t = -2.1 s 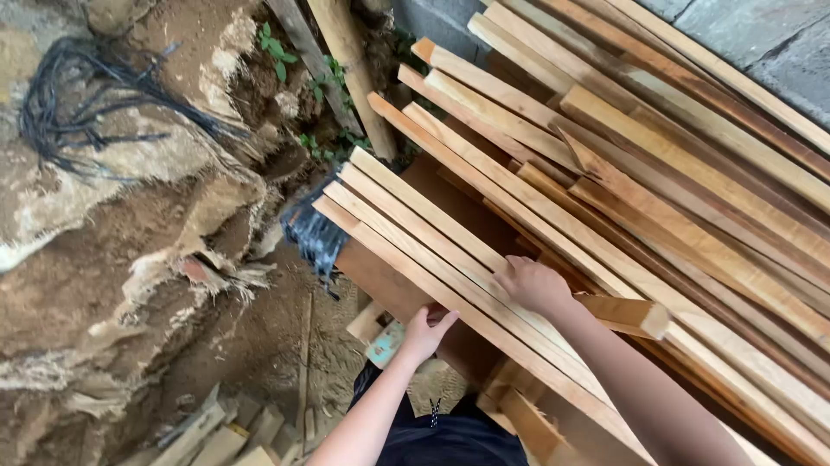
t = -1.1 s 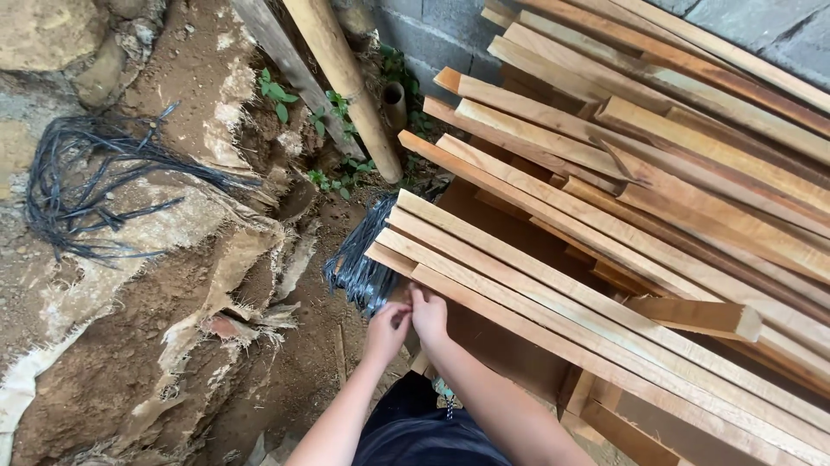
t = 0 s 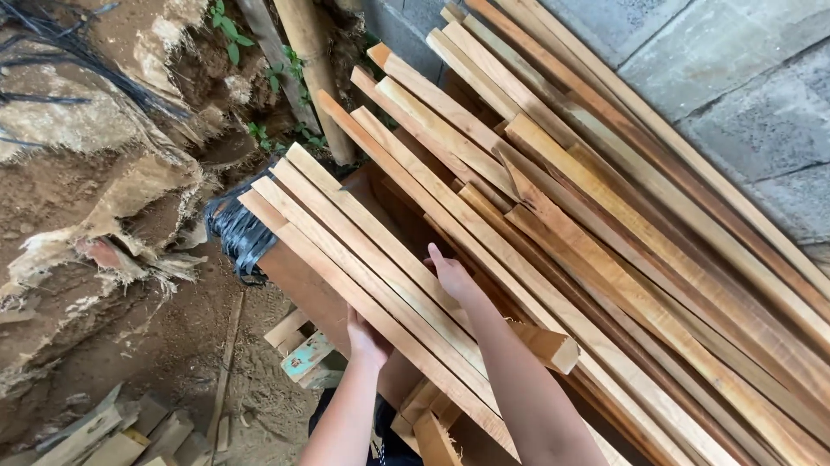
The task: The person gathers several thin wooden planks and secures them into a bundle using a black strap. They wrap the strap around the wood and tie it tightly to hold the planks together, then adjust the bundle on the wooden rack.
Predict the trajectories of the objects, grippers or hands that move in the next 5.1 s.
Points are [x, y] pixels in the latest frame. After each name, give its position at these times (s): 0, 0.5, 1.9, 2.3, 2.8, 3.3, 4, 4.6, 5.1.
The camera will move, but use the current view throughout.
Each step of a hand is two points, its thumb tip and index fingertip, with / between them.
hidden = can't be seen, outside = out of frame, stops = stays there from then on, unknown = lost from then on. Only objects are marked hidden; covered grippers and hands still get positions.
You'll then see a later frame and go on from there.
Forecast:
bundle of thin pale wooden planks: [421, 324] [414, 319] [542, 397] stops
black plastic strap: [429, 264] hidden [397, 362] [445, 288] [451, 298] [451, 296] [442, 294] [448, 308] [463, 294]
left hand: [344, 301]/[380, 297] [351, 304]/[387, 302] [409, 361]/[415, 366] [473, 287]/[451, 305] [484, 274]/[477, 271] [457, 286]/[448, 289] [448, 290]/[445, 290] [458, 308]/[457, 304] [471, 282]/[468, 286]
right hand: [432, 245]/[427, 263] [434, 264]/[440, 280] [469, 297]/[464, 290] [454, 291]/[449, 290] [451, 297]/[448, 301] [463, 283]/[454, 288] [456, 296]/[454, 290] [464, 314]/[460, 314] [485, 286]/[478, 282]

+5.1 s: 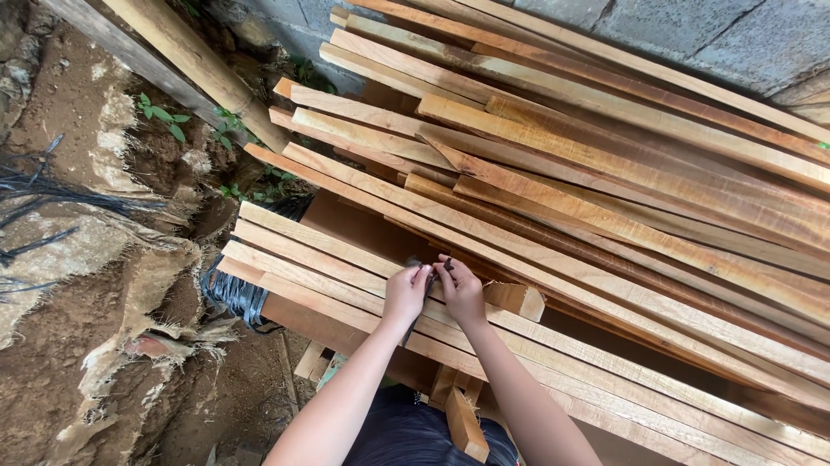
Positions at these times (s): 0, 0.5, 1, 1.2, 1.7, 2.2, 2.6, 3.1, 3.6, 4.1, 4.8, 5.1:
black plastic strap: [427, 282] [428, 286] [422, 297] [423, 298] [421, 295] [428, 271] [437, 276] [433, 283] [418, 306] [418, 300] [425, 274] [424, 276]
left hand: [429, 268]/[431, 272] [418, 293]/[431, 303] [418, 307]/[412, 277] [414, 305]/[420, 281] [427, 292]/[433, 277] [429, 274]/[433, 285] [439, 291]/[432, 299] [437, 291]/[431, 301] [410, 309]/[404, 278] [428, 278]/[430, 280] [426, 273]/[427, 283] [426, 281]/[430, 290]

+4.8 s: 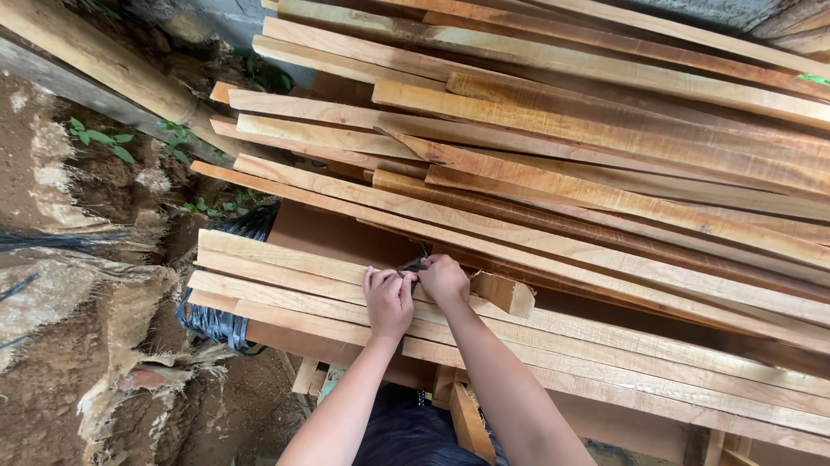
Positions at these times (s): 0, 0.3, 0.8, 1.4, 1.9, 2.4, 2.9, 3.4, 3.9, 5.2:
black plastic strap: [411, 272] [410, 275] [416, 280] [403, 301] [405, 294] [407, 270] [408, 272] [408, 282] stops
left hand: [410, 274]/[413, 284] [410, 285]/[417, 292] [422, 292]/[418, 311] [394, 311]/[383, 279] [411, 285]/[411, 280] [411, 274]/[405, 280] [413, 272]/[404, 284] [411, 275]/[409, 284] [408, 279]/[411, 290] [397, 267]/[399, 276]

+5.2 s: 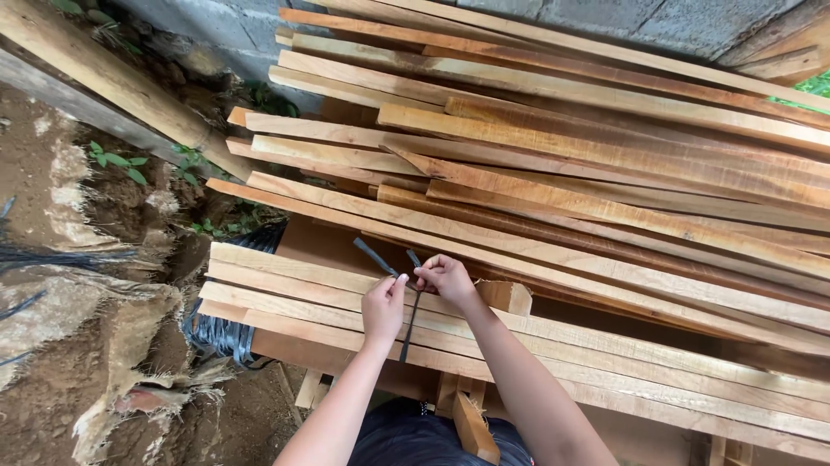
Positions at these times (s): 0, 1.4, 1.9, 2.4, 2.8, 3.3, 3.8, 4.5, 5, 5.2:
left hand: [404, 277]/[407, 286] [414, 284]/[412, 285] [416, 284]/[413, 282] [419, 283]/[416, 285] [415, 282]/[412, 280] [411, 280]/[410, 279] [407, 270]/[406, 266] [411, 276]/[408, 273] [424, 281]/[421, 281] [424, 285]/[421, 285]
right hand: [418, 272]/[422, 271] [416, 281]/[418, 276] [424, 280]/[417, 276] [426, 285]/[428, 292] [416, 290]/[424, 289] [427, 287]/[429, 286] [426, 307]/[435, 310] [415, 274]/[415, 278] [422, 267]/[419, 274] [423, 263]/[421, 269]

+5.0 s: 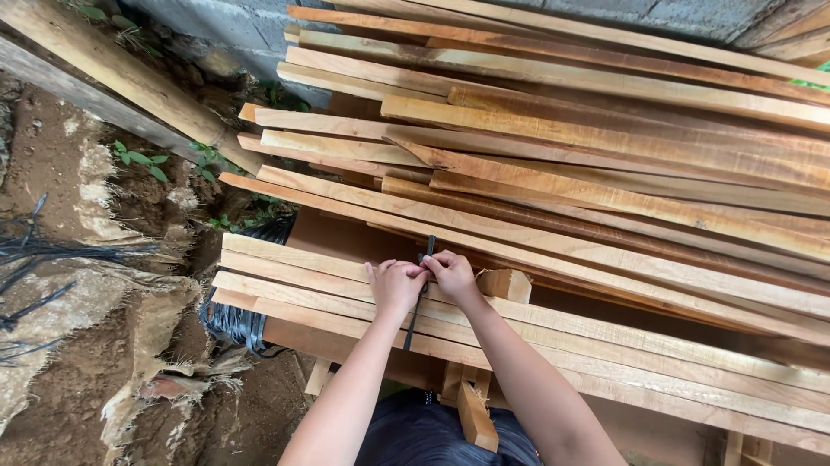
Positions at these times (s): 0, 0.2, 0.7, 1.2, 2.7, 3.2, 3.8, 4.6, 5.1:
bundle of thin pale wooden planks: [521, 340] [521, 340] [521, 340] [519, 336] [538, 282] stops
black plastic strap: hidden hidden hidden hidden hidden [285, 336] [331, 332] [360, 332] [502, 312]
left hand: [427, 274]/[425, 274] [427, 277]/[424, 278] [383, 288]/[340, 272] [393, 320]/[411, 320] [382, 350]/[361, 324] [282, 341]/[280, 329] [279, 339]/[280, 332] [285, 350]/[274, 338] [426, 351]/[408, 324]
right hand: [425, 260]/[423, 267] [427, 256]/[424, 262] [424, 268]/[428, 273] [407, 308]/[437, 299] [373, 302]/[377, 291] [296, 329]/[304, 316] [332, 317]/[334, 310] [336, 332]/[337, 333] [500, 323]/[506, 323]

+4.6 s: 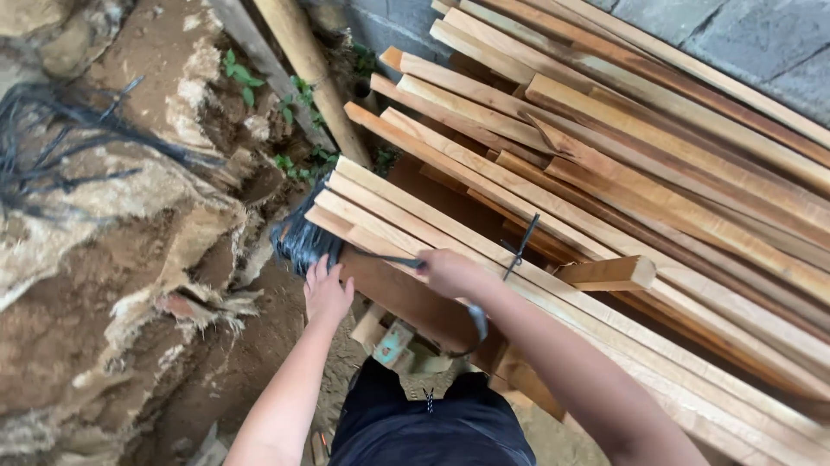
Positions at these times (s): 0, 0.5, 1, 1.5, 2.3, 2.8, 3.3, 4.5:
bundle of thin pale wooden planks: [564, 317] [564, 317] [564, 317] [564, 317] [564, 317] [564, 317] [527, 355] [535, 376]
black plastic strap: [447, 282] [573, 313] [615, 369] [675, 392] [695, 420] outside outside outside
left hand: [351, 281]/[342, 268] [500, 321]/[491, 291] [508, 322]/[493, 286] [660, 389]/[637, 340] [659, 459]/[694, 416] [707, 427]/[700, 383] [750, 439]/[712, 414] outside/[763, 428]
right hand: [426, 274]/[424, 276] [571, 322]/[571, 325] [619, 381]/[627, 351] [677, 400]/[671, 384] [695, 432]/[707, 429] outside outside outside

